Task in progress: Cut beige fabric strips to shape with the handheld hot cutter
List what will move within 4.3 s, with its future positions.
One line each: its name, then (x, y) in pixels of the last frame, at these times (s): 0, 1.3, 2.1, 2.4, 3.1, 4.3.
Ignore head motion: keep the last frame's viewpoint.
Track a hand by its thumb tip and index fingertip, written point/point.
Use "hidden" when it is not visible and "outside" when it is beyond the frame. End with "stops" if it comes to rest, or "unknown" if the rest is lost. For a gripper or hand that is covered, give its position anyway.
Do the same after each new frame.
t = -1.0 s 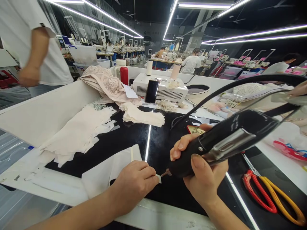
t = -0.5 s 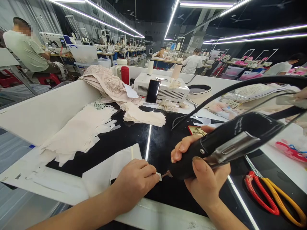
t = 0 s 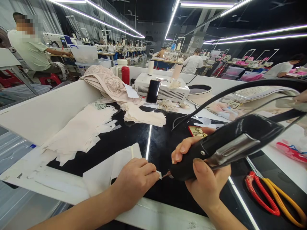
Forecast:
black handheld hot cutter: (226, 146) (227, 143) (225, 147) (223, 148) (213, 146) (209, 138)
left hand: (156, 173)/(157, 179) (155, 173)/(159, 176) (148, 168)/(150, 173) (147, 167)/(149, 171) (145, 169)/(149, 174) (143, 167)/(148, 175)
right hand: (192, 156)/(204, 132) (193, 149)/(205, 130) (192, 156)/(204, 133) (191, 156)/(204, 131) (189, 152)/(201, 129) (180, 142)/(194, 123)

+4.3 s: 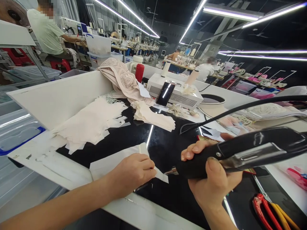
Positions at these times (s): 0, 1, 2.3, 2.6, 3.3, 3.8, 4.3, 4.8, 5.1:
black handheld hot cutter: (242, 153) (240, 157) (241, 142) (227, 133) (214, 129) (204, 130) (206, 131) stops
beige fabric piece: (122, 161) (122, 161) (140, 170) (147, 168) (136, 175) (134, 176) stops
left hand: (149, 169)/(153, 177) (151, 170)/(156, 175) (140, 163)/(144, 167) (144, 172)/(141, 181) (152, 174)/(153, 161) (152, 172)/(155, 160) (152, 172)/(153, 163) (151, 172)/(149, 162) (152, 173)/(150, 163)
right hand: (206, 152)/(223, 134) (203, 157)/(217, 136) (208, 140)/(224, 132) (202, 133)/(214, 129) (189, 132)/(201, 130) (178, 135)/(191, 126) (178, 135)/(191, 128) (182, 132)/(196, 126) (182, 132)/(194, 125)

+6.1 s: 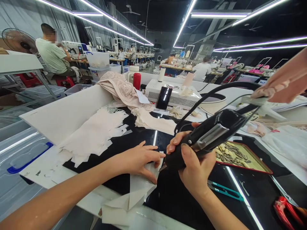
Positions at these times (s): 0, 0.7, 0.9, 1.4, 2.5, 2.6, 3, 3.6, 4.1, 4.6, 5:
black handheld hot cutter: (207, 137) (217, 141) (217, 141) (225, 146) (218, 135) (204, 127) (187, 121) (192, 124) (204, 126) (205, 131) (195, 131)
beige fabric piece: (140, 187) (140, 188) (147, 184) (142, 180) stops
left hand: (158, 183)/(155, 171) (155, 179)/(153, 167) (148, 178)/(144, 185) (141, 169)/(149, 173) (144, 162)/(151, 163) (145, 163)/(150, 163) (146, 162)/(150, 163) (145, 163)/(151, 164) (145, 161)/(151, 164) (148, 169)/(154, 170) (147, 169)/(154, 171)
right hand: (181, 143)/(192, 132) (189, 149)/(200, 131) (189, 147)/(201, 128) (191, 151)/(204, 133) (189, 140)/(203, 124) (180, 132)/(193, 117) (166, 126)/(177, 116) (171, 129)/(183, 116) (177, 131)/(190, 120) (177, 136)/(189, 127) (169, 136)/(181, 129)

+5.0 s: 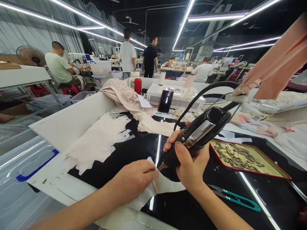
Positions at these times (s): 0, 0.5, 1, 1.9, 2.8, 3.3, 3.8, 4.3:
black handheld hot cutter: (198, 135) (205, 139) (229, 141) (242, 159) (217, 145) (204, 143) (224, 137) (271, 147)
beige fabric piece: (150, 188) (151, 187) (154, 186) (144, 173) (143, 172) (141, 171) (158, 179) (144, 186)
left hand: (151, 175)/(158, 177) (151, 176)/(158, 178) (154, 177)/(163, 179) (161, 190)/(169, 190) (161, 192)/(169, 186) (160, 192)/(168, 187) (160, 177)/(161, 176) (160, 160)/(159, 163)
right hand: (172, 141)/(184, 134) (180, 144)/(192, 137) (198, 146)/(209, 141) (207, 161)/(222, 156) (187, 150)/(201, 142) (180, 146)/(192, 141) (205, 145)/(206, 136) unknown

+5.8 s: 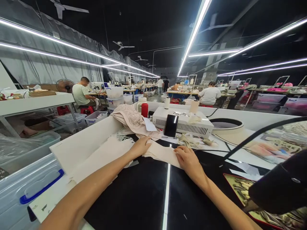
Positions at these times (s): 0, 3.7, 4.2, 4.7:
left hand: (153, 144)/(151, 140) outside outside outside

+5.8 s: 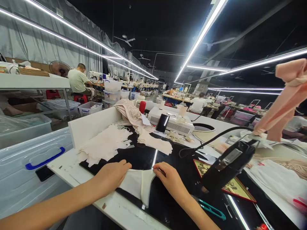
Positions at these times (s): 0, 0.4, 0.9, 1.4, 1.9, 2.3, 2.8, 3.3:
black handheld hot cutter: (228, 165) (228, 165) (228, 165) (211, 155) (193, 153) (190, 158) (186, 156) (185, 159)
beige fabric piece: (138, 182) (131, 172) (134, 172) (136, 173) stops
left hand: (119, 172)/(127, 170) (143, 185)/(147, 188) (144, 189)/(150, 187) (145, 196)/(153, 190) (146, 198)/(154, 190) (154, 197)/(152, 201) (153, 195)/(154, 201) (155, 198)/(156, 204)
right hand: (155, 169)/(152, 171) (158, 174)/(147, 170) (202, 179)/(215, 175) (194, 155)/(204, 156) (176, 157)/(188, 149) (178, 168)/(186, 157) (176, 166)/(184, 156) (177, 172)/(184, 161)

